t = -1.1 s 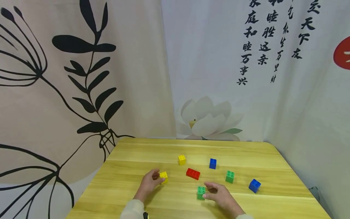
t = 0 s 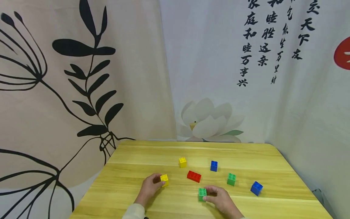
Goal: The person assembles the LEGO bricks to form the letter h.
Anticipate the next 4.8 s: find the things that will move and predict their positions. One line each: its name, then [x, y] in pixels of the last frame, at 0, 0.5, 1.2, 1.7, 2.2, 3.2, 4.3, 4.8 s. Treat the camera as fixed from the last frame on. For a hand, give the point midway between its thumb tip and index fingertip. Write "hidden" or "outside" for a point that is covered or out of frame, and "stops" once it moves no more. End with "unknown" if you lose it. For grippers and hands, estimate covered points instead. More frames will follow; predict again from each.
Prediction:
yellow square LEGO brick: [164, 180] [164, 179] [171, 174] [181, 174] [190, 176] [200, 184] [202, 188] [203, 189]
left hand: [161, 179] [161, 178] [168, 173] [177, 173] [186, 174] [196, 182] [199, 188] [200, 189]

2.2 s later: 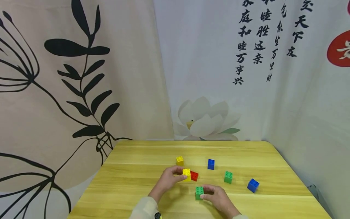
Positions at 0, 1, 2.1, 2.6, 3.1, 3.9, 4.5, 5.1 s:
yellow square LEGO brick: [186, 175] [197, 183] [199, 187] [200, 187] [200, 187] [199, 185] [187, 182] [170, 179]
green square LEGO brick: [200, 193] [199, 194] [199, 197] [199, 197] [199, 196] [198, 195] [187, 191] [171, 188]
left hand: [183, 173] [193, 181] [196, 186] [197, 187] [197, 186] [196, 184] [184, 181] [167, 177]
right hand: [197, 191] [197, 190] [197, 191] [197, 191] [197, 190] [197, 189] [202, 185] [211, 182]

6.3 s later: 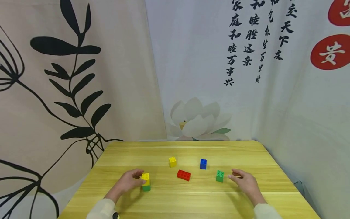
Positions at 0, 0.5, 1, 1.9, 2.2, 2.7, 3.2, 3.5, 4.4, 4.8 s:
green square LEGO brick: [220, 176] [220, 176] [220, 176] [220, 176] [220, 176] [220, 176] [220, 176] [220, 175] [215, 181] [207, 185]
left hand: [142, 176] [148, 165] [159, 160] [181, 165] [190, 167] [204, 169] [213, 171] [216, 172] [211, 181] [204, 184]
right hand: [226, 172] [232, 169] [239, 172] [242, 180] stops

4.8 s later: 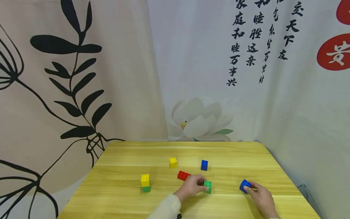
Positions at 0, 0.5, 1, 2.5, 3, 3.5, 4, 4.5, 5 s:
green square LEGO brick: [208, 187] [195, 187] [189, 187] [189, 188] [190, 190] stops
blue square LEGO brick: [245, 186] [245, 186] [235, 180] [195, 177] [190, 181] stops
left hand: [205, 186] [192, 186] [186, 186] stops
right hand: [243, 184] [242, 184] [233, 177] [192, 175] [187, 178] stops

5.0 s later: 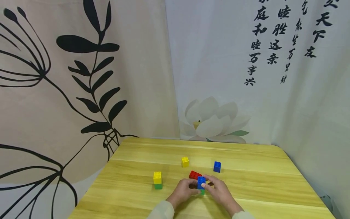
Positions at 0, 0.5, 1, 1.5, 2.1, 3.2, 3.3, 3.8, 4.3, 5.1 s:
left hand: [198, 188] [198, 188] [196, 188] [190, 180] [183, 163] [152, 168] [152, 169] [151, 172] [152, 174] [152, 174]
right hand: [199, 180] [199, 180] [199, 179] [207, 170] [212, 162] [199, 169] [198, 170] [195, 172] [194, 174] [200, 176]

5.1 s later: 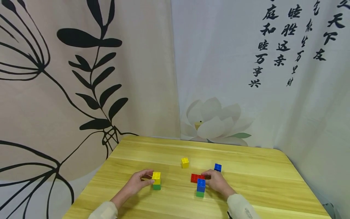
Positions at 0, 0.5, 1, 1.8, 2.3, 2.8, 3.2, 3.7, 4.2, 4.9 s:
yellow square LEGO brick: [156, 178] [157, 178] [161, 178] [176, 181] [185, 183] [188, 184] [190, 185] [190, 186] stops
green square LEGO brick: [157, 187] [157, 187] [160, 187] [175, 190] [184, 192] [188, 192] stops
long red LEGO brick: [197, 178] [199, 176] [203, 169] [206, 166] [205, 167] [200, 170] [196, 174] [195, 177] stops
left hand: [151, 175] [152, 175] [156, 176] [171, 178] [180, 180] [184, 181] stops
right hand: [199, 178] [199, 177] [202, 170] [206, 166] [204, 167] [199, 170] [195, 173] [194, 176] stops

